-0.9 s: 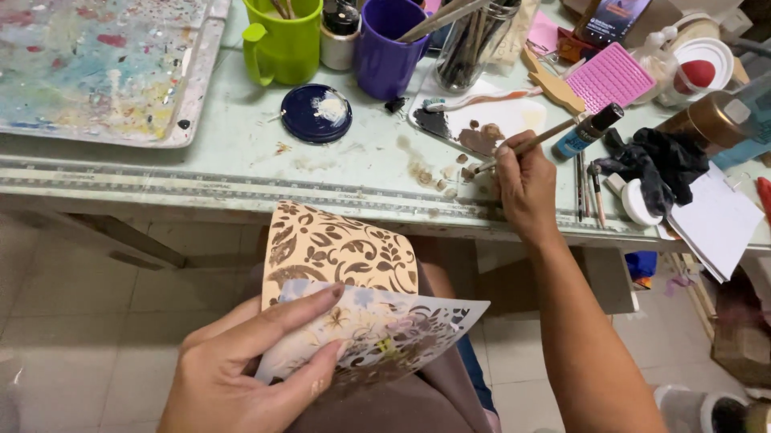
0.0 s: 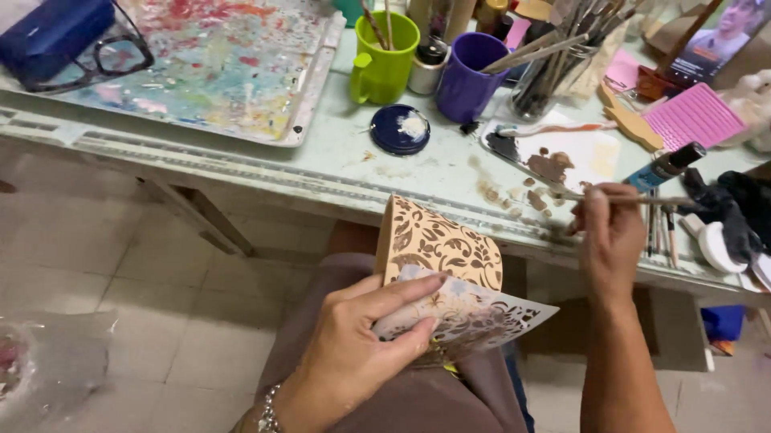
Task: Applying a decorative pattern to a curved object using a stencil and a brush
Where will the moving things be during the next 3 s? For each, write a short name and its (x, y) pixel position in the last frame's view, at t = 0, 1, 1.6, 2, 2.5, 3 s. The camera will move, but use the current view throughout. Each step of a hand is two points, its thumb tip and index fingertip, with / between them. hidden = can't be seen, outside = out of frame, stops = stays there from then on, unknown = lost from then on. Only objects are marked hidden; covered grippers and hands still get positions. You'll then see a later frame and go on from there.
wooden stencil brush: (624, 198) (544, 376) (549, 388) (541, 395) (544, 399) (529, 408)
left hand: (433, 322)/(440, 274) (441, 334)/(455, 291) stops
right hand: (598, 193)/(592, 195) (489, 346)/(493, 328) (491, 352)/(495, 337) (485, 355)/(489, 340) (484, 351)/(488, 346) (474, 360)/(484, 350)

